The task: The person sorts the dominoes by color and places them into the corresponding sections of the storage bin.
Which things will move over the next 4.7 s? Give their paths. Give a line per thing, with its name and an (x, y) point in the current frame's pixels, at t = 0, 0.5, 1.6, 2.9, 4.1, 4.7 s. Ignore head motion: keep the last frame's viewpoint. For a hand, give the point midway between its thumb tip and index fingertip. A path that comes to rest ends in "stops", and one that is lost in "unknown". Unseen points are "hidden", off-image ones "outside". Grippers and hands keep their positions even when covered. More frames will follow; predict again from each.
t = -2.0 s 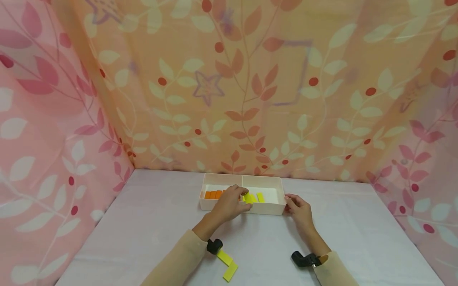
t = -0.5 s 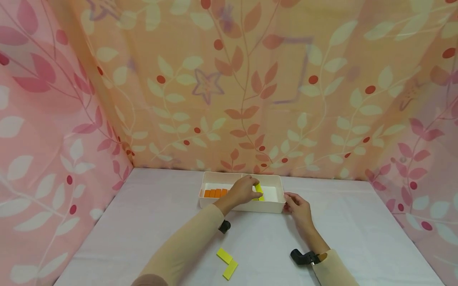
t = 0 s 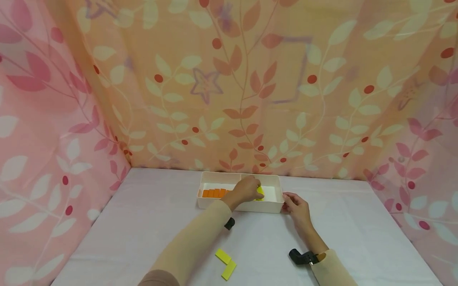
left hand: (261, 193) (264, 195) (257, 195) (230, 234) (220, 253) (225, 259)

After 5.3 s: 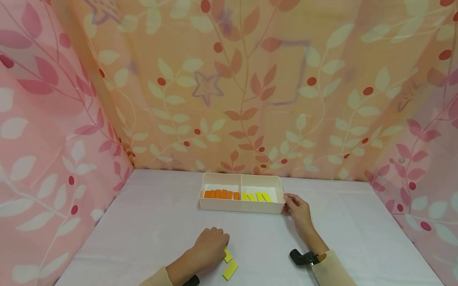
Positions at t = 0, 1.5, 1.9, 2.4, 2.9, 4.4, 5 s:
yellow domino: (228, 256) (226, 255) (226, 253) (227, 247) (228, 236) (238, 205) (245, 194)
left hand: (224, 254) (223, 258) (224, 256) (226, 251) (228, 240) (240, 208) (247, 197)

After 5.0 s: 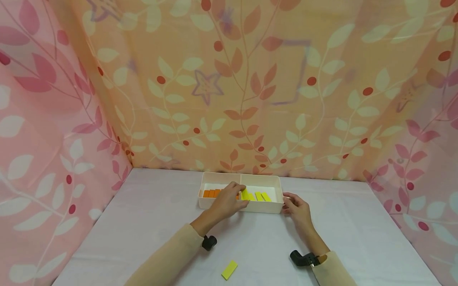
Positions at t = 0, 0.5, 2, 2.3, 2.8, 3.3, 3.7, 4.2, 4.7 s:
yellow domino: (245, 194) (251, 190) (269, 193) (272, 194) (275, 197) (275, 201) stops
left hand: (247, 197) (253, 192) (271, 196) (273, 197) (277, 199) (277, 193) (271, 196) (262, 204) (251, 221)

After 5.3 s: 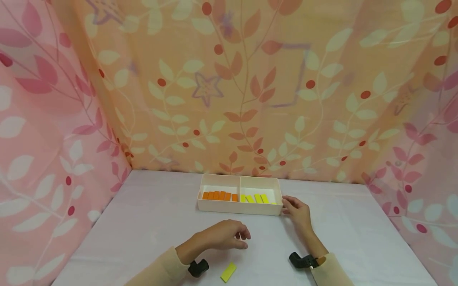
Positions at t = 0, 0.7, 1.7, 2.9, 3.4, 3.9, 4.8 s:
yellow domino: (228, 273) (228, 273) (231, 272) (234, 271) (236, 269) (238, 263) (242, 229)
left hand: (247, 247) (233, 271) (231, 278) (235, 278) (237, 276) (240, 268) (243, 232)

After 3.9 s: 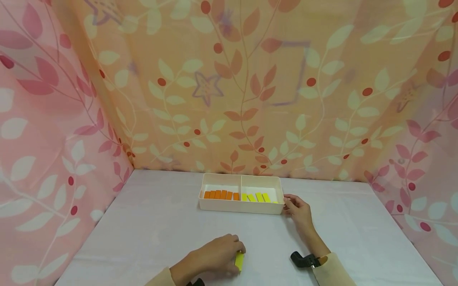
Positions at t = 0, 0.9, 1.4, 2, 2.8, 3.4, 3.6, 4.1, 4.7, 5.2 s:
yellow domino: (239, 261) (243, 228) (245, 209) (250, 196) (262, 192) (267, 193) (268, 194) (273, 194) (275, 198) (275, 198)
left hand: (241, 267) (244, 231) (247, 212) (252, 199) (264, 194) (269, 195) (269, 195) (273, 197) (270, 193) (267, 191)

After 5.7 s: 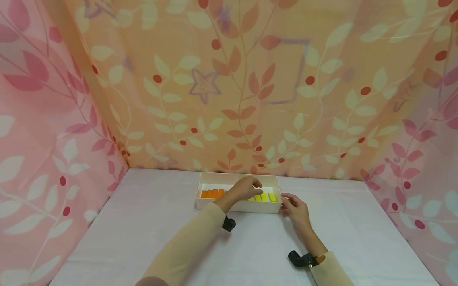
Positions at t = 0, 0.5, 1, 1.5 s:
left hand: (262, 191) (258, 191) (253, 195) (240, 197)

